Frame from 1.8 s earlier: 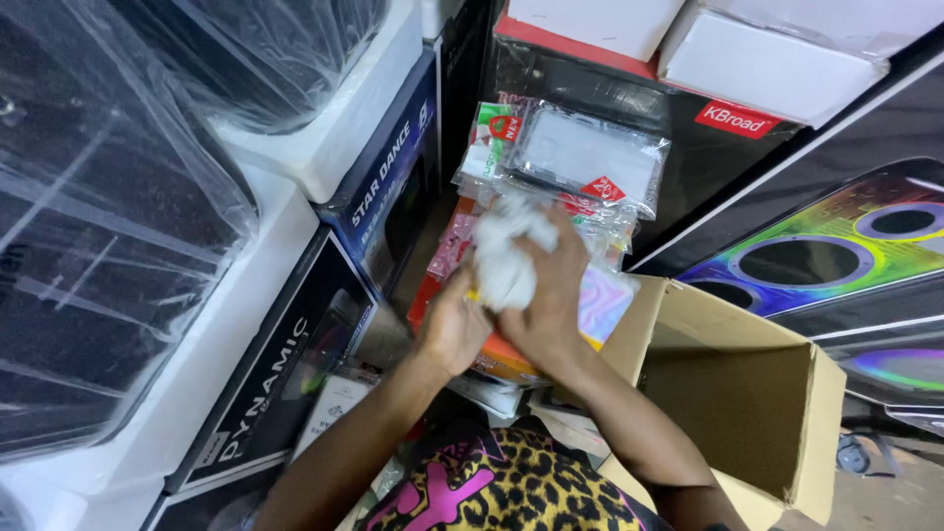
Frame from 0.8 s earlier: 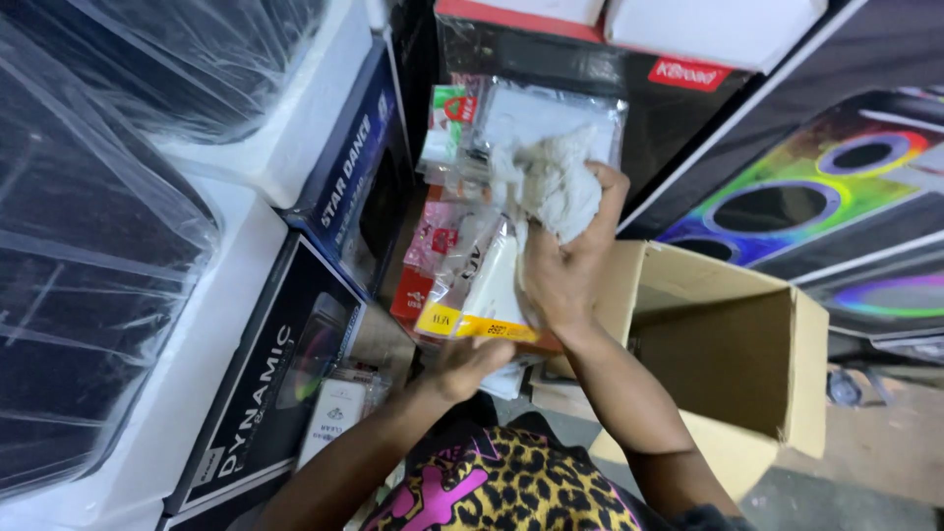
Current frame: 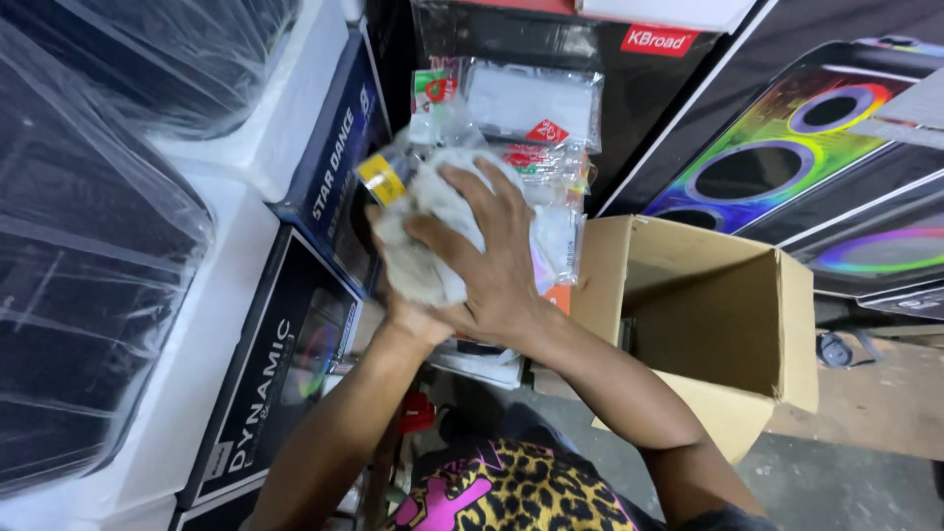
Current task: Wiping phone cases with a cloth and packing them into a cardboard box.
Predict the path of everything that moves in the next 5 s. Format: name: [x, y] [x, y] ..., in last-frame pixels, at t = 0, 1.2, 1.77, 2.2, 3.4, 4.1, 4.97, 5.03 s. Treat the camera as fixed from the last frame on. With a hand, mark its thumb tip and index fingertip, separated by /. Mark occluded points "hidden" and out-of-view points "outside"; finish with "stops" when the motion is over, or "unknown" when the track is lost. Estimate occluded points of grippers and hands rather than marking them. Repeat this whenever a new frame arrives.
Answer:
white cloth: [435, 229] [493, 197] [624, 177] [503, 233] [466, 198] [531, 199] stops
cream and pink phone case in yellow-edged packet: [435, 199] [505, 255] [464, 195] [412, 196] [440, 272] [499, 238] [755, 271] [752, 273]
left hand: [354, 233]/[404, 173] [412, 187]/[481, 169] [374, 204]/[415, 166] [324, 218]/[386, 149] [359, 226]/[437, 214] [433, 207]/[482, 198] [732, 274]/[707, 237] [726, 278]/[704, 244]
right hand: [410, 309]/[405, 222] [519, 235]/[503, 191] [563, 204]/[577, 151] [488, 319]/[505, 250] [443, 212]/[465, 198] [497, 297]/[506, 218] [791, 296]/[775, 247] [793, 294]/[778, 246]

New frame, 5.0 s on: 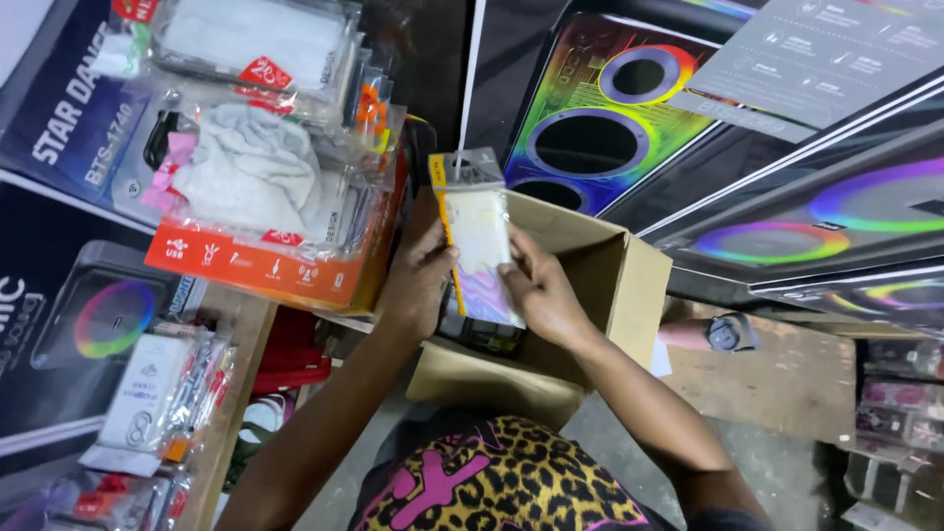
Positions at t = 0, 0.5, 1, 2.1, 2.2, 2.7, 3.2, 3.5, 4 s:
white cloth: [254, 167] [254, 167] [254, 167] [254, 167] [254, 167] [254, 167] [149, 135] [122, 74] outside
cream and pink phone case in yellow-edged packet: [478, 246] [507, 280] [504, 285] [442, 250] [442, 250] hidden hidden hidden hidden
clear phone case in packet with red NEW label: [248, 37] [248, 37] [248, 37] [248, 37] [248, 37] [248, 37] [248, 37] outside [236, 30]
left hand: [462, 251]/[451, 212] [503, 284]/[498, 264] [493, 279]/[479, 272] [296, 141]/[335, 146] [183, 111]/[238, 116] outside outside outside outside
right hand: [502, 272]/[489, 217] [520, 278]/[534, 261] [515, 293]/[511, 293] [466, 184]/[456, 175] [435, 172]/[425, 159] [104, 128]/[75, 69] [158, 160]/[119, 112] [69, 95]/[67, 45] outside

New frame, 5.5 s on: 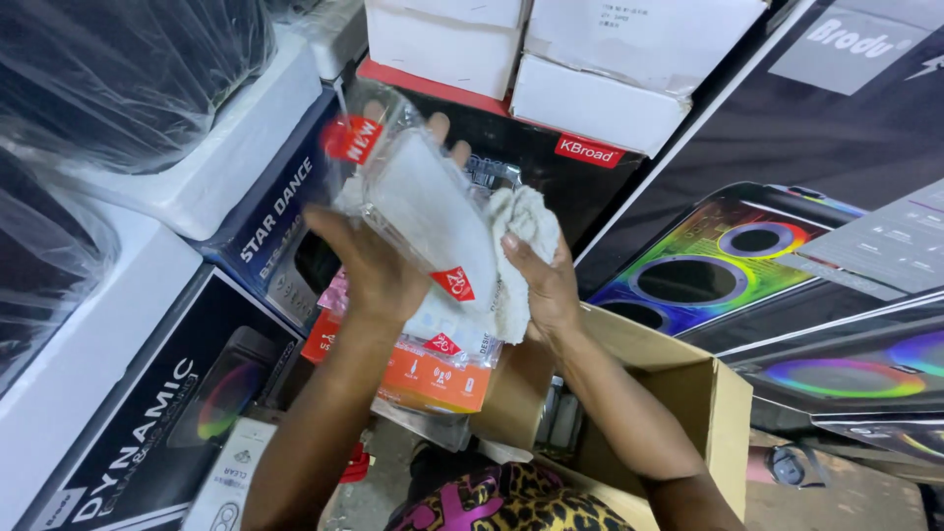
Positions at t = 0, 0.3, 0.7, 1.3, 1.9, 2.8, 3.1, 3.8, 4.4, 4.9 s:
white cloth: [522, 251] [494, 269] [509, 245] [474, 294] [471, 272] [423, 247] [389, 271] [402, 246] [378, 317] [398, 279]
clear phone case in packet with red NEW label: [425, 207] [392, 199] [459, 207] [428, 207] [489, 261] [441, 318] [449, 341] [368, 298] [392, 327] [337, 365]
left hand: [304, 195]/[402, 120] [308, 192]/[414, 163] [460, 220]/[439, 183] [392, 203]/[436, 205] [425, 259]/[474, 257] [437, 347]/[428, 310] [438, 338]/[435, 308] [337, 279]/[348, 266] [315, 265]/[374, 272] [267, 323]/[304, 320]
right hand: [506, 238]/[522, 216] [478, 288]/[488, 260] [482, 273]/[508, 229] [457, 334]/[459, 289] [435, 315]/[451, 272] [374, 257]/[410, 254] [339, 280]/[377, 268] [353, 255]/[388, 249] [331, 325]/[361, 305] [369, 285]/[389, 263]

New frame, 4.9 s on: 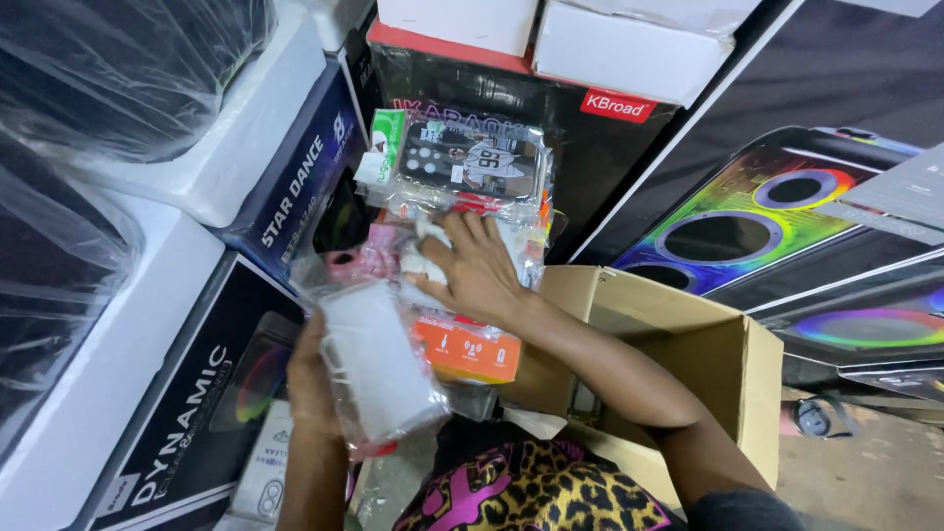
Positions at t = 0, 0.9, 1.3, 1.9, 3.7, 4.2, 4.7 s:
white cloth: [431, 265] [478, 249] stops
clear phone case in packet with red NEW label: [376, 354] [628, 319] [730, 356] [648, 370] hidden hidden hidden
left hand: [308, 317]/[342, 312] [591, 313]/[580, 263] [699, 342]/[690, 318] [622, 354]/[622, 348] [649, 373]/[642, 359] [662, 351]/[670, 332] [729, 343]/[736, 328]
right hand: [410, 275]/[427, 251] [651, 346]/[669, 281] [754, 366]/[766, 322] [677, 364]/[679, 342] [588, 378]/[591, 380] [590, 328]/[591, 331] [663, 312]/[639, 299]

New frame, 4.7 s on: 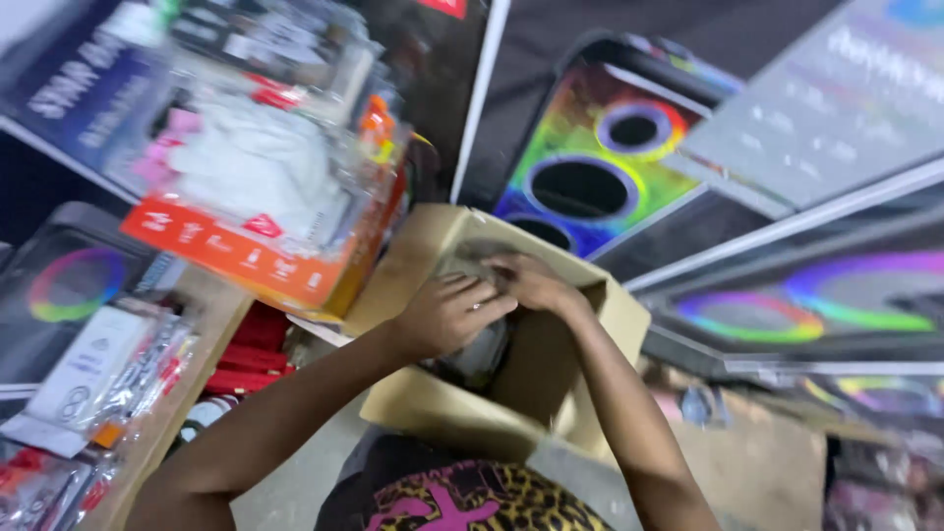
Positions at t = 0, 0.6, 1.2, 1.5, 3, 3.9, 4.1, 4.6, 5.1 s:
white cloth: [258, 159] [258, 159] [203, 151] [243, 13] [260, 98] [214, 137] [147, 86] [188, 121] [300, 82]
black printed phone case in green-topped packet: [273, 41] [273, 41] [257, 45] outside [152, 82] [188, 87] [238, 127] [166, 83] [240, 135]
left hand: [497, 308]/[517, 294] [106, 31]/[103, 20] [135, 25]/[130, 31] outside outside outside/[152, 14] [104, 47]/[181, 64] [42, 5]/[162, 15] [196, 113]/[238, 103]
right hand: [505, 279]/[490, 263] [345, 227]/[330, 200] [171, 169]/[165, 128] [155, 15]/outside [154, 98]/[204, 80] [107, 157]/[150, 122] [24, 101]/[76, 64] [60, 158]/[105, 70] [169, 69]/[230, 31]

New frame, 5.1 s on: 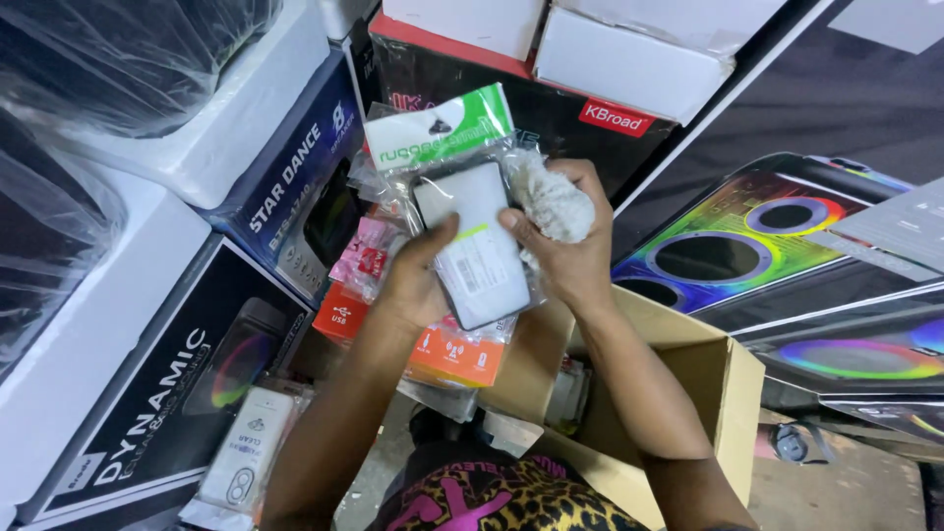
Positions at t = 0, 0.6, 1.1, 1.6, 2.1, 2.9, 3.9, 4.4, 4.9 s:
white cloth: [555, 202] [470, 280] [446, 230] [433, 261] [431, 258] [438, 267] [445, 292] [474, 284] [567, 266]
black printed phone case in green-topped packet: [472, 240] [445, 214] [477, 253] [481, 310] [483, 313] [465, 303] [445, 271] [463, 255] [490, 310]
left hand: [439, 225]/[460, 210] [404, 187]/[447, 172] [401, 220]/[463, 217] [436, 246]/[468, 250] [476, 319]/[478, 286] [377, 236]/[440, 235] [395, 205]/[434, 223] [417, 212]/[470, 207] [499, 283]/[394, 195]
right hand: [499, 215]/[541, 179] [447, 318]/[464, 274] [420, 266]/[418, 217] [404, 282]/[407, 251] [409, 277]/[420, 243] [414, 292]/[421, 264] [422, 312]/[426, 284] [434, 297]/[459, 258] [529, 261]/[540, 210]

